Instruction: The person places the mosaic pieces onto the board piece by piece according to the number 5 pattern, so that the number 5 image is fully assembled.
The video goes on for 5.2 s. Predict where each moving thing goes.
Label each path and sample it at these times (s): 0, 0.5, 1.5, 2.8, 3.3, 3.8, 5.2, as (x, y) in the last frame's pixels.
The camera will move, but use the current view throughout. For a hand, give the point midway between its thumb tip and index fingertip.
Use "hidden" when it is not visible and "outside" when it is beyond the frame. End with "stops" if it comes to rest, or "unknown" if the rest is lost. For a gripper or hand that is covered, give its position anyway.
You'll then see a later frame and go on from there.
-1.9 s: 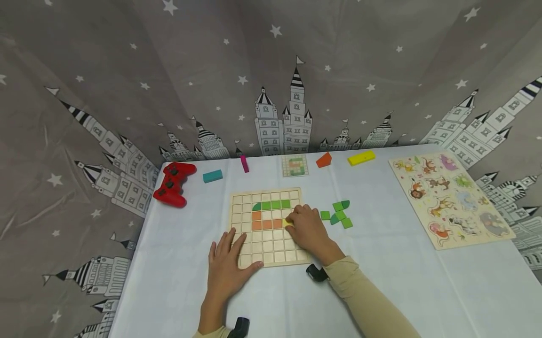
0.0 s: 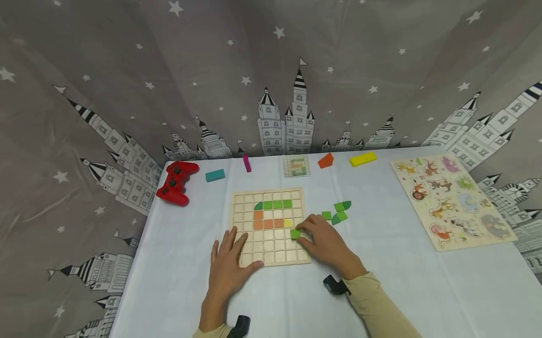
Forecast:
green square tile: (342, 216) (342, 216) (343, 216) (291, 242) stops
right hand: (288, 235) (281, 234) (335, 223) (282, 244) (280, 244) (282, 246) (331, 220)

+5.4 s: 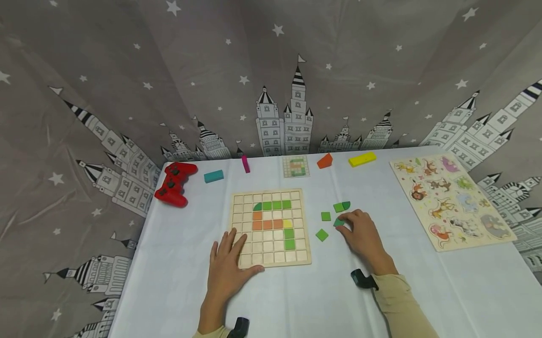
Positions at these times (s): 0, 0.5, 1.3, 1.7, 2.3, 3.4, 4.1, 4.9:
dark green quarter-circle tile: (339, 223) (302, 250) (289, 257) stops
green square tile: (322, 235) (322, 235) (322, 235) (322, 234) (321, 234) (279, 256) stops
green square tile: (325, 216) (325, 216) (325, 216) (325, 216) (325, 216) (325, 216) (325, 216) (314, 224)
right hand: (328, 223) (293, 249) (279, 256) (287, 250) (311, 236) (269, 257) (300, 229) (305, 225)

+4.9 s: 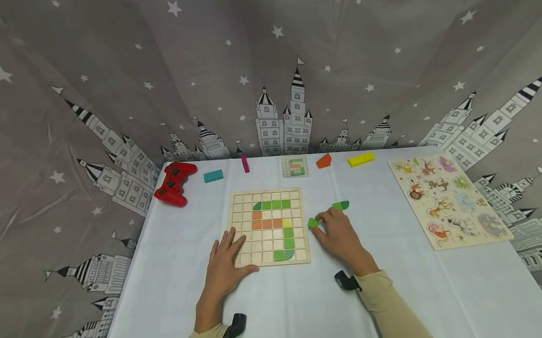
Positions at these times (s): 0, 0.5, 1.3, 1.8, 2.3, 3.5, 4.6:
green square tile: (313, 223) (266, 259) stops
dark green quarter-circle tile: (345, 204) (345, 204) (345, 204) (345, 204) (345, 204) (343, 213) (256, 256)
right hand: (304, 225) (258, 257) (256, 257) (260, 257) (314, 219) (334, 215) (247, 257)

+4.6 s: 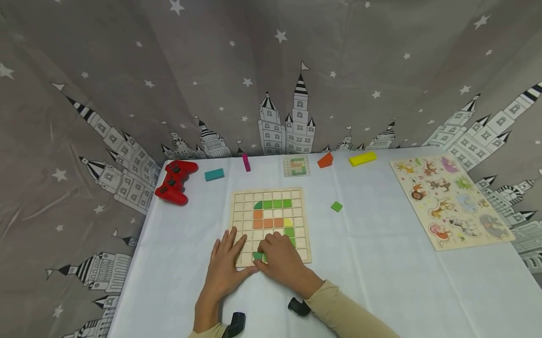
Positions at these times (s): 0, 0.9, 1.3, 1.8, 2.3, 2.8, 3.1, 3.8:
green square tile: (337, 207) (337, 207) (337, 207) (337, 206) (317, 213) (261, 245) (260, 245) hidden
right hand: (248, 257) (249, 256) (272, 237) (328, 208) (306, 215) (253, 245) (250, 244) unknown

